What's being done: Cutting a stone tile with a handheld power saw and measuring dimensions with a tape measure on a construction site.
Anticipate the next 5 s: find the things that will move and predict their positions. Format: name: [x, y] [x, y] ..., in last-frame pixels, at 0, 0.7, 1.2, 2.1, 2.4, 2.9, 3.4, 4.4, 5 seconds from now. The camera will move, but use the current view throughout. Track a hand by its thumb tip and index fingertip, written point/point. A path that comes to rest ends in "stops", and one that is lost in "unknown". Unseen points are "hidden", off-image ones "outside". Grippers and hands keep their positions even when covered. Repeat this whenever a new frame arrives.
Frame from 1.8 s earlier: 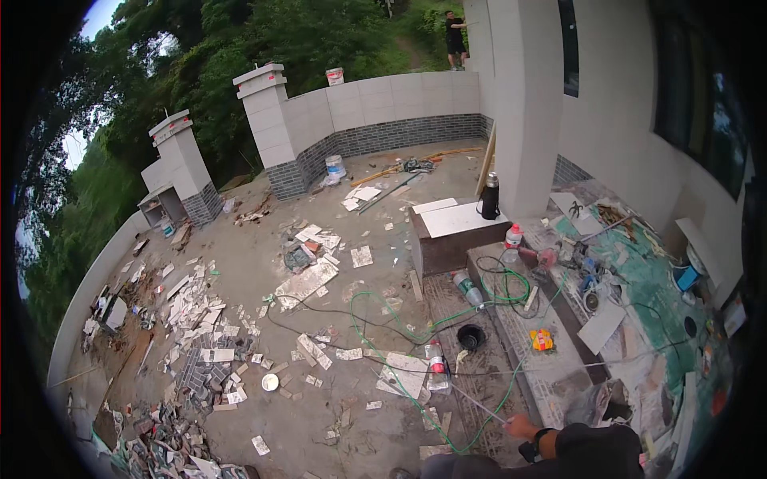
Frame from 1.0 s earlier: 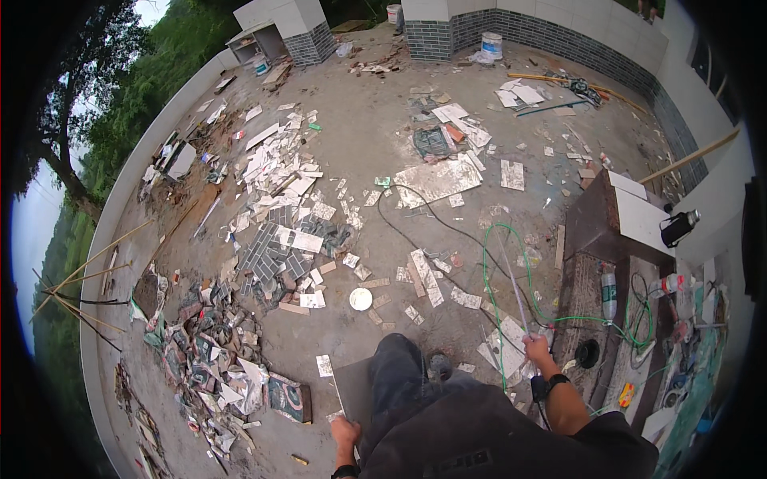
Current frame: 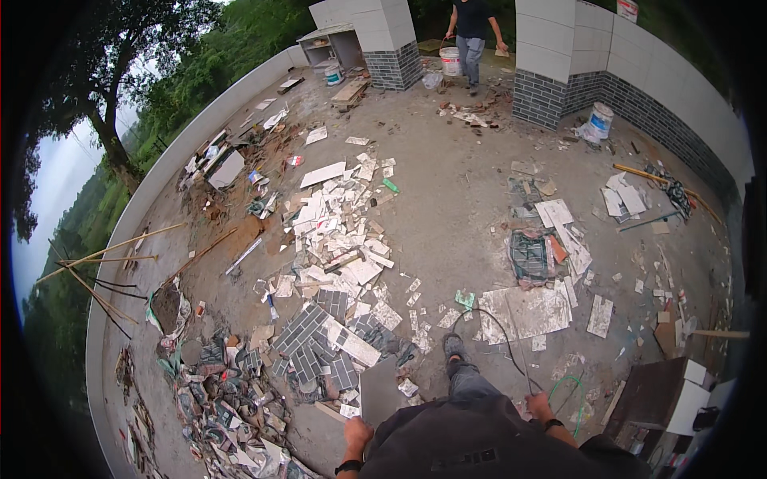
large grey rectangular tile with ribbed back: [381, 394] [368, 299] [352, 221] [325, 179] [321, 157] [304, 130] [293, 115] [281, 96] [284, 89]
white measuring tape blade: [527, 374] [494, 240] [453, 199] [402, 134] [390, 124] [352, 83] [357, 97] [322, 61] [330, 58]
left hand: [368, 428]/[362, 427] [362, 319]/[357, 325] [345, 239]/[337, 244] [326, 184]/[323, 188] [317, 160]/[315, 163] [308, 130]/[306, 133] [303, 105]/[301, 107] [280, 96]/[278, 98] [277, 90]/[275, 91]
right hand: [525, 399]/[528, 399] [497, 261]/[498, 266] [458, 210]/[460, 214] [409, 139]/[412, 142] [396, 125]/[398, 128] [364, 88]/[367, 89] [357, 97]/[361, 99] [325, 65]/[326, 66] [319, 65]/[319, 65]

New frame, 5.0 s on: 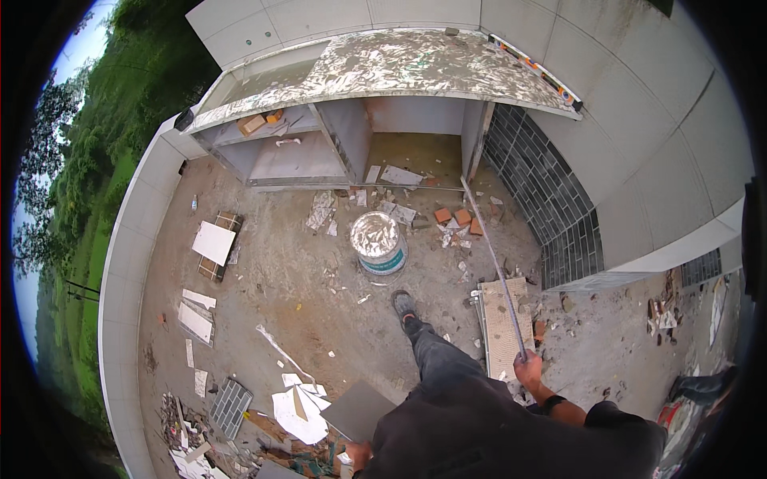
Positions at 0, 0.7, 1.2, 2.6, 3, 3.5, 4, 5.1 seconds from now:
large grey rectangular tile with ribbed back: [358, 414] [306, 327] hidden [286, 172] [289, 167] [277, 163] [284, 150] [504, 379]
white measuring tape blade: [501, 275] [481, 98] outside outside outside [419, 50] [454, 263] [475, 466]
red pencil: hidden hidden hidden outside outside [447, 82] [381, 342] [421, 458]
left hand: [365, 449]/[359, 453] [318, 359]/[308, 365] [282, 281]/[274, 286] [269, 201]/[271, 210] [277, 188]/[272, 196] [244, 152]/[239, 152] [241, 136]/[237, 135] [488, 334]/[496, 328]
right hand: [518, 357]/[521, 358] [488, 168]/[493, 173] outside outside outside [426, 86]/[439, 86] [355, 335]/[353, 352] [412, 454]/[407, 453]

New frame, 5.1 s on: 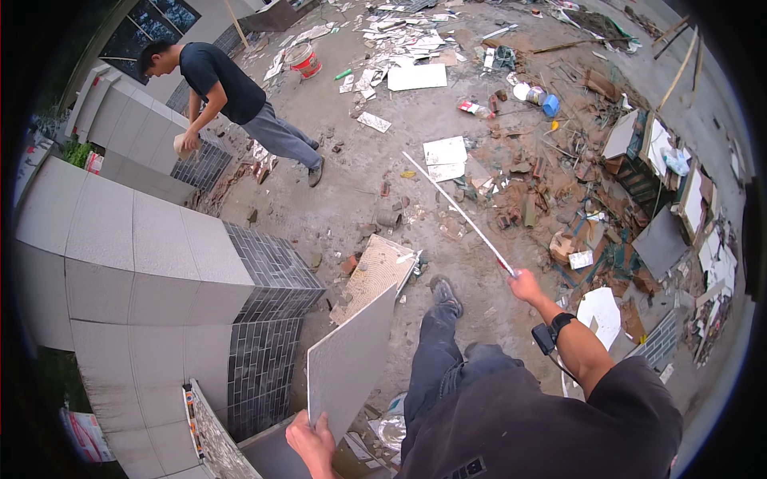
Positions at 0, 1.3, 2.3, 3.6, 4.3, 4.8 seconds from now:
large grey rectangular tile with ribbed back: [350, 359] [267, 131] [246, 129] [150, 203] [133, 224] [130, 231]
white measuring tape blade: [465, 218] [323, 138] [304, 90] [140, 180] [127, 198] [120, 203]
red pencil: [505, 267] [375, 143] [308, 88] hidden hidden hidden
left hand: [327, 419]/[318, 419] [202, 67]/[202, 80] [196, 153]/[202, 153] [145, 237]/[151, 240] [128, 254]/[133, 256] [128, 264]/[132, 264]
right hand: [509, 280]/[514, 281] [379, 142]/[390, 148] [309, 87]/[318, 86] [156, 169]/[159, 168] [138, 195]/[140, 194] [130, 204]/[132, 202]

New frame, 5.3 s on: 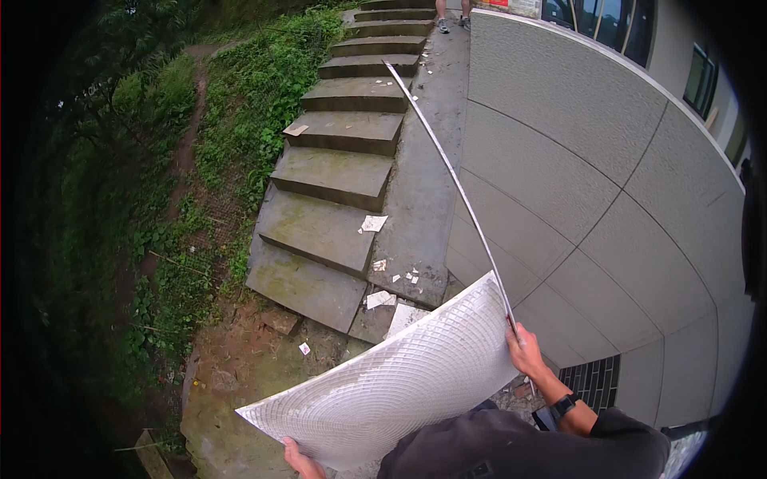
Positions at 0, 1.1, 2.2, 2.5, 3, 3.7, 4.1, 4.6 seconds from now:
large grey rectangular tile with ribbed back: [393, 386] [350, 141] [366, 60] [376, 56] outside outside outside outside
white measuring tape blade: [471, 213] [420, 92] [450, 42] [458, 27] outside outside outside outside
left hand: [284, 437]/[294, 430] [277, 150]/[279, 157] [329, 48]/[330, 54] [356, 38]/[360, 43] outside outside outside outside
right hand: [508, 331]/[512, 334] [414, 129]/[419, 135] [396, 68]/[395, 75] [378, 60]/[373, 70] outside outside outside outside

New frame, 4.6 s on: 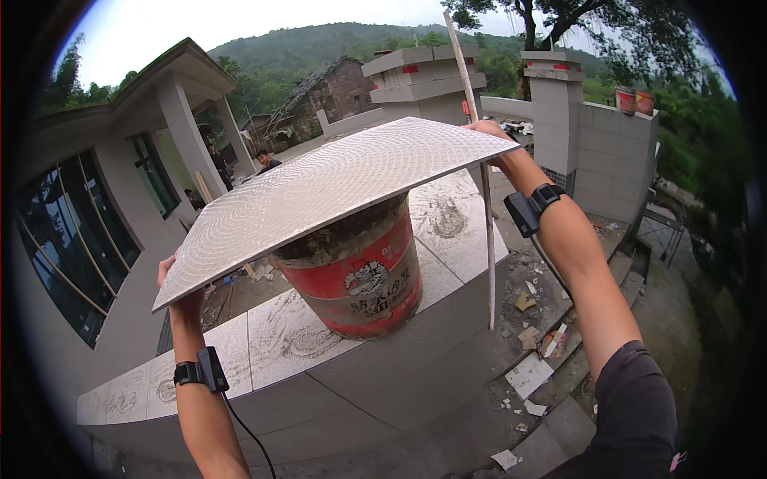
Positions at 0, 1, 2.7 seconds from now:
white measuring tape blade: [482, 156] [559, 434] [581, 410]
left hand: [201, 253]/[196, 247] outside unknown
right hand: [474, 129]/[468, 134] outside [572, 468]/[574, 467]

